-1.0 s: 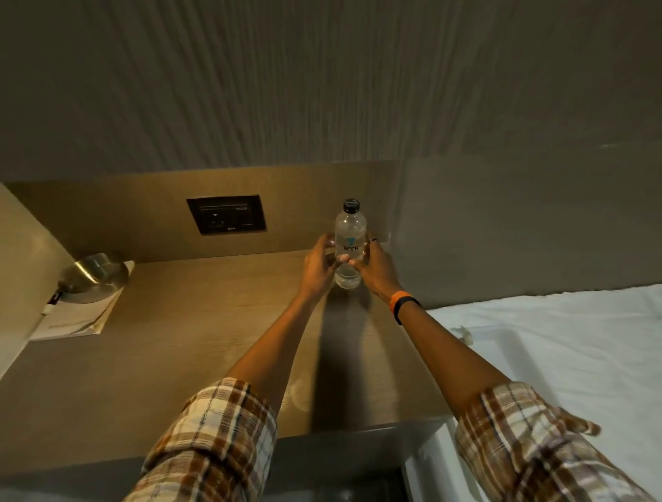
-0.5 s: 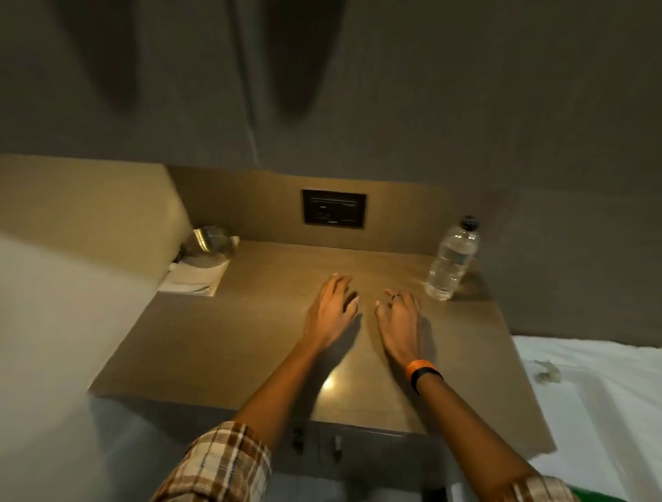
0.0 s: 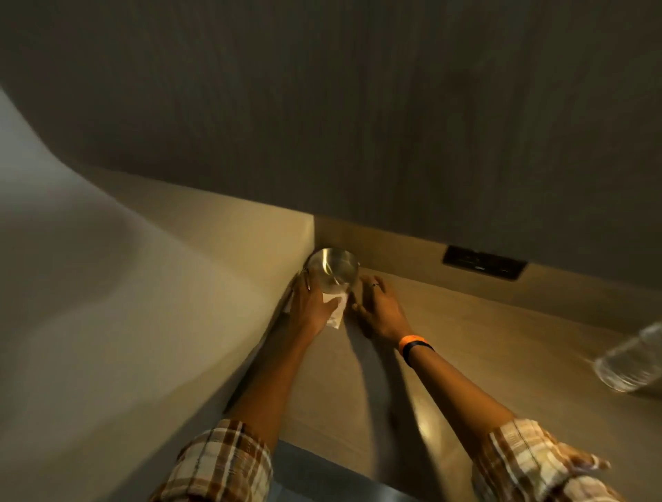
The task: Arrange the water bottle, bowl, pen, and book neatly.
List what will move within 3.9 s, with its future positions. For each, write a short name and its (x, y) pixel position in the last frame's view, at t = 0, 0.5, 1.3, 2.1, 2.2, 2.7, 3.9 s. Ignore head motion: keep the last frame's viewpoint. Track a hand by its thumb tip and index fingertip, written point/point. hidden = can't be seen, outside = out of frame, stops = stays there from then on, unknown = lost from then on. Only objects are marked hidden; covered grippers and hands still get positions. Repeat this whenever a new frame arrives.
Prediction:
round steel bowl: (332, 269) (357, 281) (500, 329) stops
marker pen with blue cap: (304, 272) (304, 272) (304, 272) (304, 272) (307, 262) (324, 270) (400, 307)
left hand: (340, 299)/(311, 266) (363, 306)/(337, 264) (522, 371)/(501, 317) (323, 284)/(317, 268) (319, 278)/(314, 267) (329, 284)/(327, 271) (397, 345)/(403, 306)
right hand: (354, 306)/(364, 284) (378, 301)/(376, 302) (514, 358)/(518, 334) (346, 295)/(346, 285) (329, 292)/(327, 284) (345, 305)/(336, 304) (398, 336)/(406, 309)

